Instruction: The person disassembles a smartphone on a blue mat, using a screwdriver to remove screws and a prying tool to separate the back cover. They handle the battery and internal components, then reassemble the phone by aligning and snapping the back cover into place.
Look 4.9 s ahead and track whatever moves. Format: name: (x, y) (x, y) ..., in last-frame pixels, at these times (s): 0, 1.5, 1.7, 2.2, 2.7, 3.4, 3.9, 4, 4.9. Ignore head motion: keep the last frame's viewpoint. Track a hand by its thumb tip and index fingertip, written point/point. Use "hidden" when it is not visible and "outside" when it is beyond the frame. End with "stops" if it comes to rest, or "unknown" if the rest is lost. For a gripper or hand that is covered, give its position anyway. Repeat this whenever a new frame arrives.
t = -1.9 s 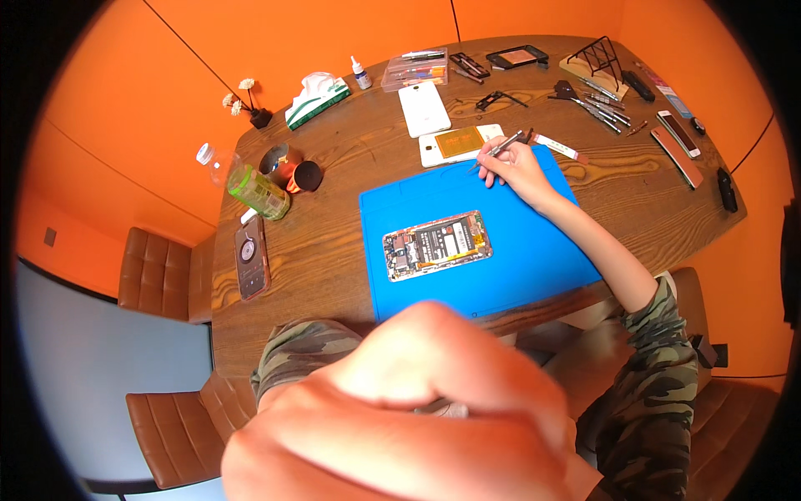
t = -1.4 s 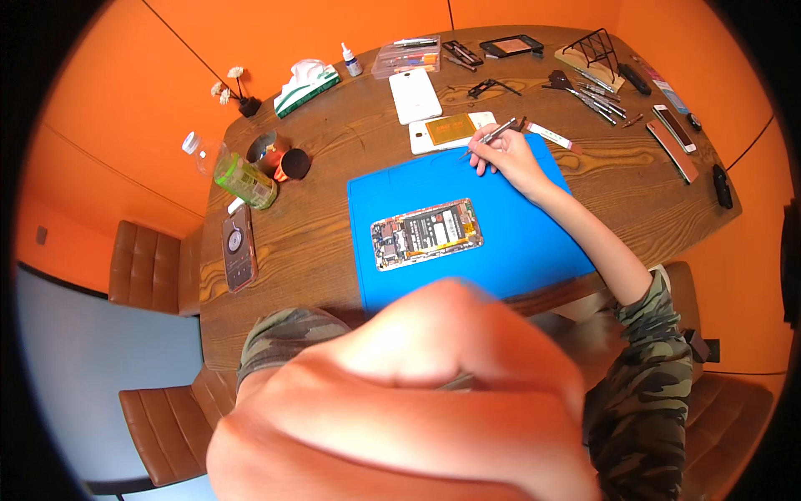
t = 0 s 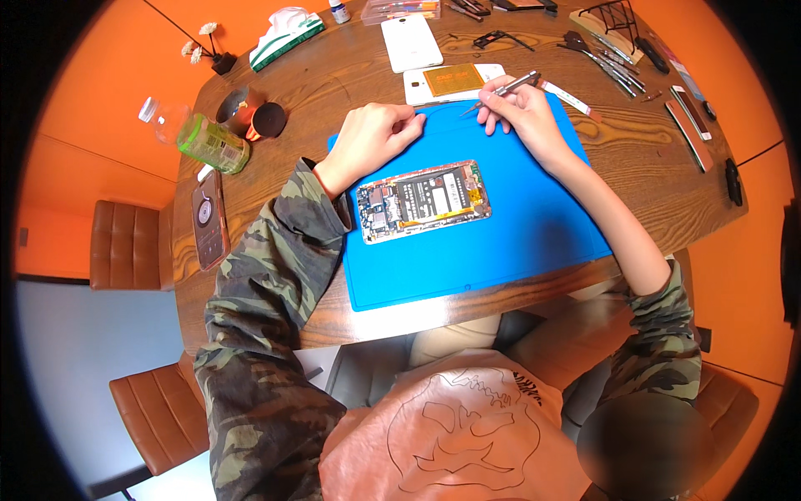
silver precision screwdriver: (503, 91) (455, 176) (455, 177) (456, 176) (456, 175) (457, 175) (458, 175) (457, 176) (469, 181)
left hand: (424, 121)/(409, 131) (425, 119)/(417, 119) stops
right hand: (480, 93)/(477, 97) (427, 186)/(443, 186) (428, 186)/(444, 186) (428, 187)/(444, 187) (428, 186)/(442, 185) (428, 184)/(442, 186) (430, 184)/(443, 185) (430, 185)/(443, 186) (436, 196)/(444, 198)

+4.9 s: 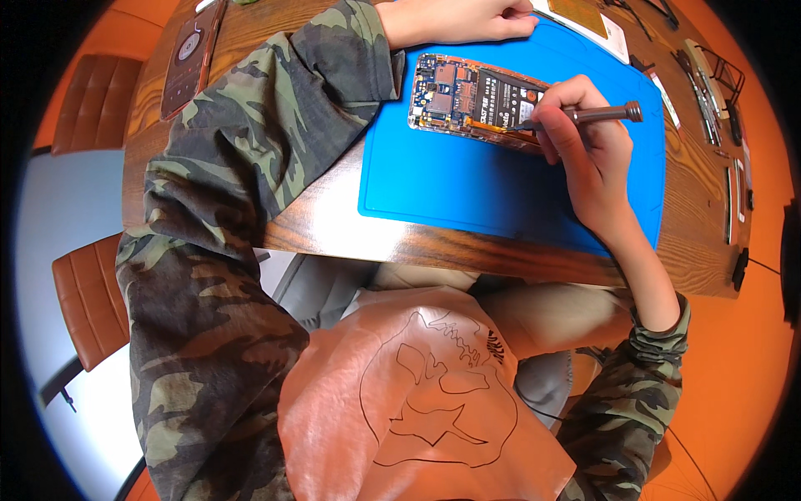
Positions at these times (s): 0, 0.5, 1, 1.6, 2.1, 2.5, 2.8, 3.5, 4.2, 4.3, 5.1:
left hand: (528, 26)/(512, 22) (532, 24)/(517, 21) (531, 25)/(514, 21) (646, 93)/(565, 69) (608, 92)/(544, 76) (609, 107)/(552, 84) (611, 106)/(564, 84) (607, 124)/(565, 99) (605, 98)/(555, 73) (609, 102)/(564, 81) (606, 101)/(573, 82)
right hand: (530, 112)/(532, 119) (528, 114)/(530, 121) (527, 121)/(528, 121) (481, 110)/(493, 102) (490, 101)/(491, 96) (500, 108)/(506, 97) (499, 100)/(498, 84) (503, 122)/(503, 106) (496, 121)/(488, 94) (498, 114)/(494, 96) (496, 113)/(494, 92)

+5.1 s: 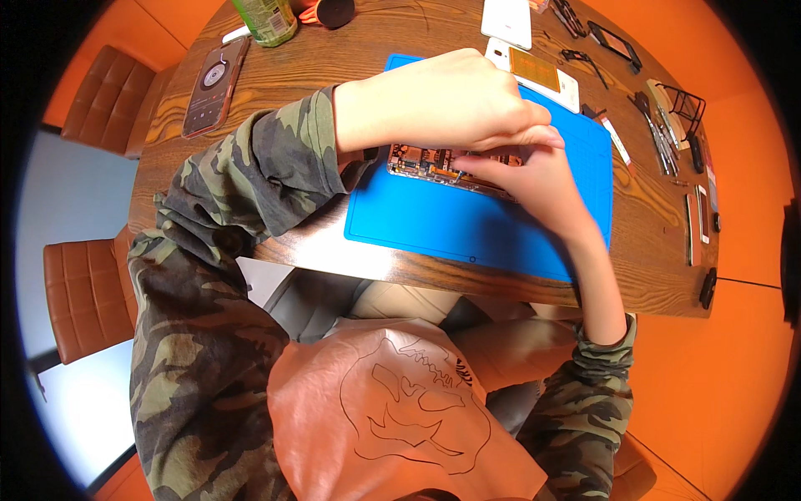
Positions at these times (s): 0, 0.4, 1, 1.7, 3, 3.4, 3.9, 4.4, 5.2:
silver precision screwdriver: hidden hidden (600, 132) hidden (589, 145) stops
smartphone body with exposed circuitry: (451, 165) (451, 165) (451, 165) (482, 140) (470, 136) (474, 143) (518, 164) (513, 152) (471, 157)
yellow phone battery: (534, 70) (534, 70) (534, 70) (532, 71) (503, 154) (518, 114) (462, 151) (450, 142) (465, 118)
left hand: (541, 146)/(517, 133) (531, 160)/(519, 150) (444, 50)/(459, 29) (431, 174)/(466, 97) (440, 172)/(470, 97) (433, 175)/(461, 103) (441, 168)/(477, 112) (437, 148)/(476, 107) (441, 142)/(461, 88)
right hand: (455, 161)/(455, 144) (460, 170)/(458, 154) (586, 133)/(594, 133) (536, 87)/(543, 66) (502, 151)/(504, 127) (515, 125)/(515, 93) (490, 122)/(470, 113) (480, 162)/(464, 108) (497, 132)/(479, 100)

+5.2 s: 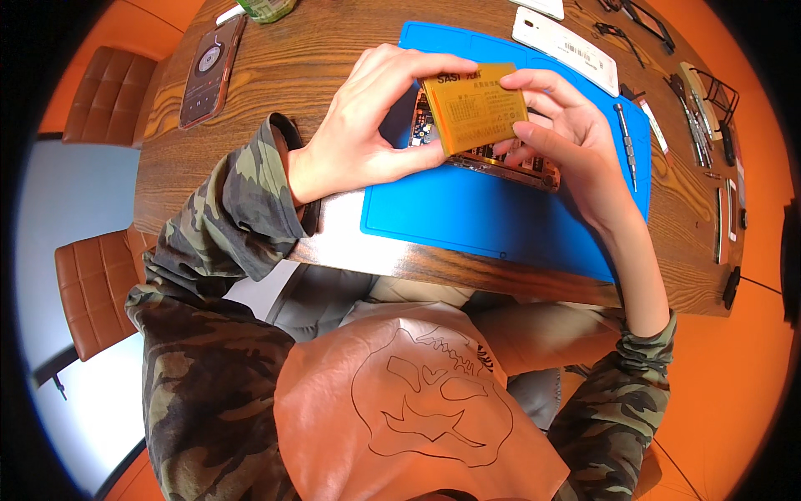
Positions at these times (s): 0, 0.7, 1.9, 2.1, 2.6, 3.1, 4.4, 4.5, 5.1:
smartphone body with exposed circuitry: (486, 159) (486, 154) (474, 143) (476, 138) (474, 138) (470, 140) (470, 146) (473, 145) (501, 161)
yellow phone battery: (478, 108) (495, 110) (510, 142) (515, 143) (510, 141) (511, 139) (496, 145) (497, 143) (506, 155)
left hand: (449, 138)/(471, 72) (440, 133)/(456, 102) (445, 130)/(462, 101) (440, 128)/(461, 100) (450, 131)/(460, 100) (454, 135)/(463, 102) (439, 158)/(461, 134) (437, 156)/(461, 133) (447, 195)/(502, 144)
right hand: (518, 127)/(496, 83) (516, 127)/(512, 81) (517, 169)/(518, 119) (515, 172)/(510, 116) (496, 165)/(502, 108) (501, 157)/(486, 106) (520, 133)/(509, 98) (537, 127)/(530, 100) (523, 130)/(520, 119)

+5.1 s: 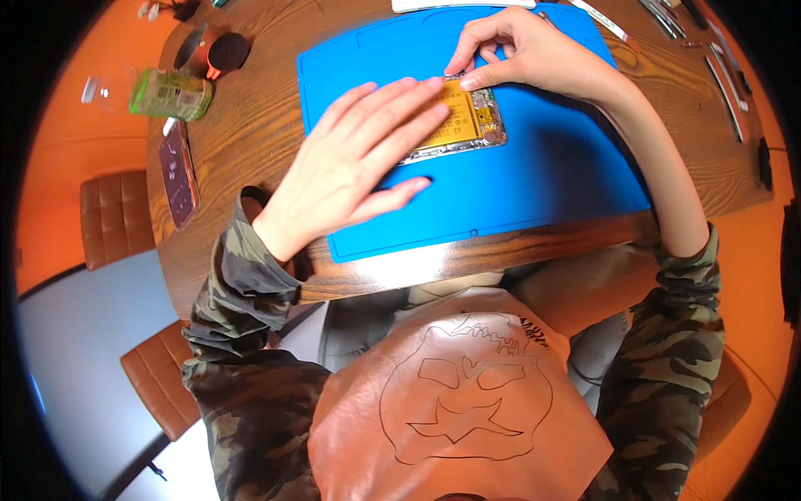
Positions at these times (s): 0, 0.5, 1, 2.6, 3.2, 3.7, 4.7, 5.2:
smartphone body with exposed circuitry: (441, 125) (482, 125) (473, 116) (407, 132) (407, 132) (406, 136) (387, 76) outside
yellow phone battery: (448, 116) (465, 116) (452, 113) (421, 118) hidden hidden hidden hidden
white back cover with barcode: hidden hidden hidden outside (397, 137) (400, 132) (375, 69) outside
left hand: (416, 181)/(441, 108) (449, 184)/(484, 123) (437, 173)/(474, 126) (407, 171)/(421, 158) (300, 116)/(304, 104) (369, 174)/(330, 116) (283, 66)/(315, 76) outside/(284, 5)
right hand: (464, 84)/(458, 75) (497, 139)/(466, 68) (488, 151)/(468, 78) outside (432, 167)/(416, 89) (424, 181)/(419, 85) (372, 0)/(369, 33) outside/(372, 19)

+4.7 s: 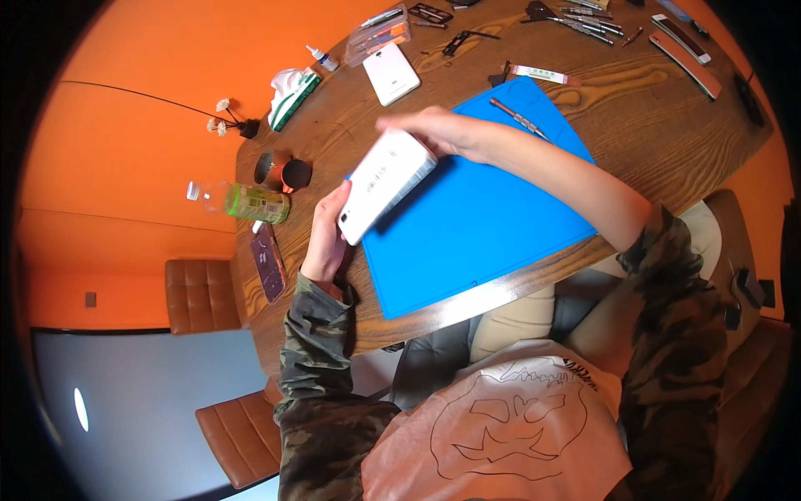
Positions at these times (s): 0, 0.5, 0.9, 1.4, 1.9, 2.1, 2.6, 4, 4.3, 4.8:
smartphone body with exposed circuitry: (390, 189) (345, 103) stops
white back cover with barcode: (386, 185) (345, 101) stops
white Mi smartphone: (390, 74) (390, 74) (390, 67) (425, 56) (374, 169) (391, 186) (398, 190) (389, 187) (392, 204) (390, 204)
left hand: (343, 183)/(365, 187) (329, 115)/(335, 128) (407, 67)/(364, 77) (445, 58)/(416, 72) (377, 161)/(416, 155) (414, 186)/(421, 157) (429, 203)/(412, 152) (423, 189)/(409, 160) (403, 179)/(411, 154) (361, 172)/(396, 149)
right hand: (383, 133)/(394, 151) (395, 124)/(393, 139) (399, 134)/(398, 146) (399, 140)/(400, 152) (423, 101)/(412, 114) (414, 137)/(406, 123) (422, 148)/(404, 124) (424, 142)/(393, 92) (435, 201)/(400, 179) (442, 242)/(388, 159)

